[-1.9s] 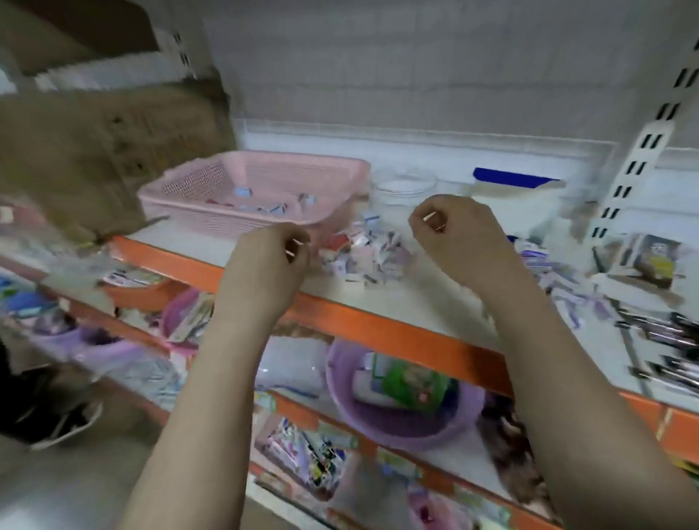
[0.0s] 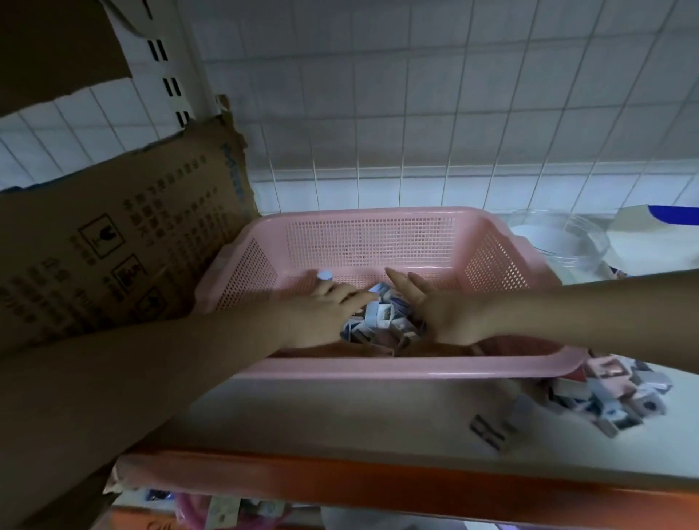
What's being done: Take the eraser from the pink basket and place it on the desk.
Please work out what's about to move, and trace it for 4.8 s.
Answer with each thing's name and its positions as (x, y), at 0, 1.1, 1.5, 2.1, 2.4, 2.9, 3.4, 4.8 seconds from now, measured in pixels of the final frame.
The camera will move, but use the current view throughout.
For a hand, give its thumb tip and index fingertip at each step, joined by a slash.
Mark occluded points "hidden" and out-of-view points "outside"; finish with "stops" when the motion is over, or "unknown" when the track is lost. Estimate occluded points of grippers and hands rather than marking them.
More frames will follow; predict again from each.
handful of pastel sharpeners and erasers: (395, 311) (403, 271) (433, 253) (638, 261) (671, 283) (635, 287) (652, 300) hidden
small bunch of red erasers: hidden hidden (336, 285) (485, 286) (589, 286) (611, 372) (574, 366) outside
left hand: (350, 330)/(373, 284) (329, 318)/(323, 313) (370, 271)/(369, 266) (514, 260)/(522, 275) (633, 281)/(641, 289) (640, 351)/(623, 357) (604, 368)/(555, 345) outside
right hand: (406, 341)/(388, 266) (392, 280)/(399, 273) (407, 227)/(412, 242) (617, 193)/(604, 224) (662, 234)/(652, 247) (628, 254)/(611, 266) (650, 269)/(625, 274) outside

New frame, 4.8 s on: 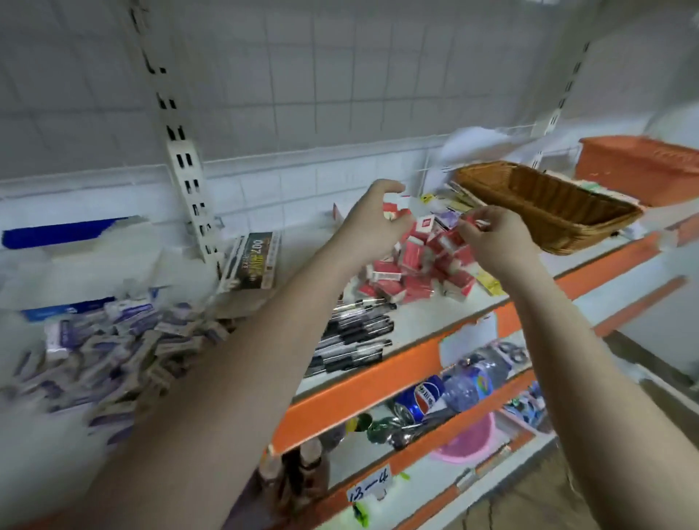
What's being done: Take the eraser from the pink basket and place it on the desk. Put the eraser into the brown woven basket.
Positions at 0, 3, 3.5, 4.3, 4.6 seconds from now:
right hand: (458, 217)/(456, 220) outside unknown

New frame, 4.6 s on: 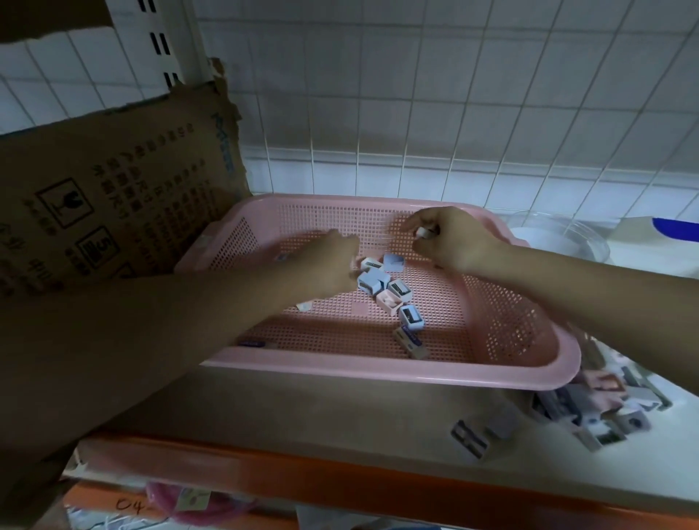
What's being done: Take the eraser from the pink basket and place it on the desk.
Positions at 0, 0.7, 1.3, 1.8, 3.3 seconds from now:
handful of pink and white sharpeners: (355, 264) (290, 255) (325, 254) (614, 292) hidden
handful of blue sharpeners: (376, 280) (315, 286) (378, 244) outside hidden
red-sleeved eraser: (424, 232) hidden hidden hidden outside
left hand: (358, 273)/(354, 253) (290, 223)/(297, 223) (331, 215)/(340, 215) (637, 247)/(655, 245) outside
right hand: (414, 240)/(401, 229) (322, 295)/(324, 262) (378, 200)/(388, 221) (657, 238)/(659, 259) outside

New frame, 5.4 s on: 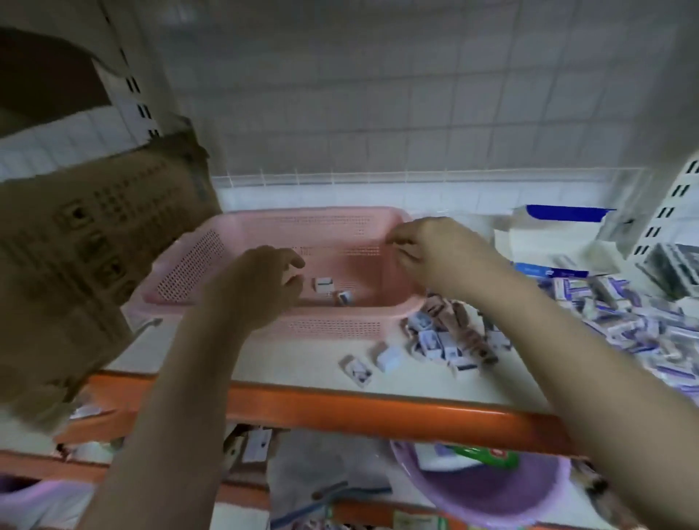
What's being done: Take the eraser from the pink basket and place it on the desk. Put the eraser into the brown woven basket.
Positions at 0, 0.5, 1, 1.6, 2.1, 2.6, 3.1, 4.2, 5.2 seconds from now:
handful of sharpeners with blue-label eraser: (258, 280) (258, 280) (270, 274) (294, 270) (282, 257) (224, 241) (213, 241) (492, 278) (473, 282)
few light blue sharpeners: hidden hidden hidden (299, 257) (310, 256) (284, 264) (277, 241) (541, 264) hidden

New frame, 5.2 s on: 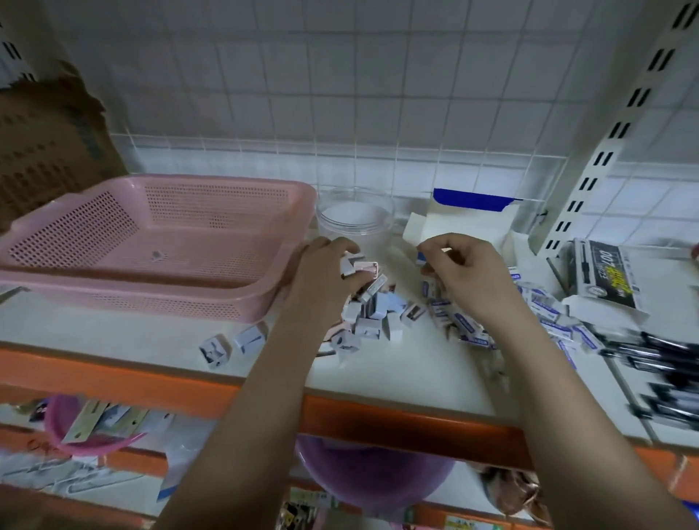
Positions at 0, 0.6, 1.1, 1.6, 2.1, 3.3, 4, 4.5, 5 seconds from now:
blue and white eraser: hidden hidden (440, 262) hidden hidden (516, 245) hidden hidden hidden
light blue sharpener: (250, 338) (250, 338) (250, 338) (250, 338) (250, 338) (250, 338) (253, 336) (295, 328) hidden
left hand: (371, 270)/(358, 248) (382, 283)/(384, 276) (437, 258)/(441, 243) (421, 275)/(427, 267) (329, 289)/(325, 275) (514, 254)/(527, 227) (259, 335)/(228, 325) (297, 326)/(301, 302) (308, 306)/(303, 299)
right hand: (427, 240)/(417, 250) (509, 299)/(532, 292) (510, 308)/(506, 291) (537, 279)/(533, 263) (397, 287)/(381, 272) (582, 291)/(571, 288) (308, 316)/(330, 260) (319, 301)/(349, 270) (339, 292)/(350, 281)

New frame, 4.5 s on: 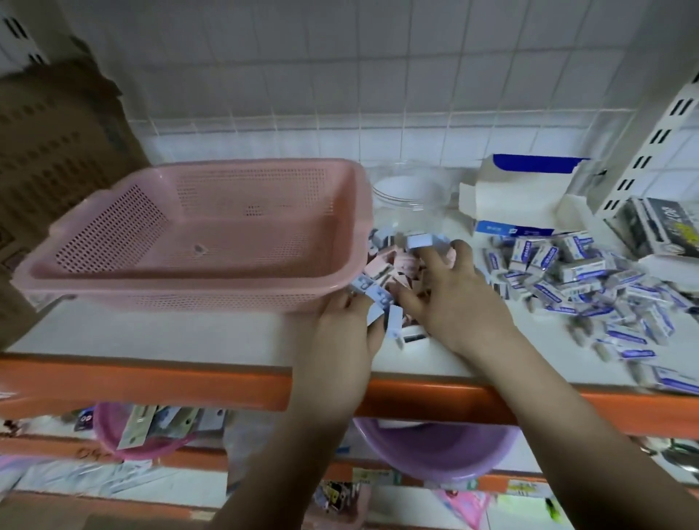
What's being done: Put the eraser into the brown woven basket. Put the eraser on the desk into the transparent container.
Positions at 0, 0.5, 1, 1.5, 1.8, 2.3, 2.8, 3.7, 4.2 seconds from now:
handful of white sharpeners: hidden (434, 265) (500, 218) (525, 250) (479, 148) (420, 209) hidden hidden hidden
handful of pale blue sharpeners: hidden (382, 295) (430, 243) hidden hidden hidden hidden hidden hidden
handful of pastel sharpeners: hidden hidden hidden hidden hidden hidden hidden (445, 279) (440, 298)
left hand: (379, 311)/(376, 285) (388, 289)/(377, 282) (441, 233)/(426, 244) (425, 183)/(406, 184) (419, 165)/(409, 169) (428, 301)/(405, 284) (430, 311)/(385, 262) (405, 322)/(396, 294) (404, 313)/(392, 294)
right hand: (394, 283)/(417, 247) (412, 271)/(418, 259) (479, 207)/(477, 224) (530, 204)/(512, 233) (469, 97)/(455, 133) (397, 136)/(397, 151) (416, 232)/(436, 241) (428, 286)/(434, 255) (429, 303)/(429, 284)

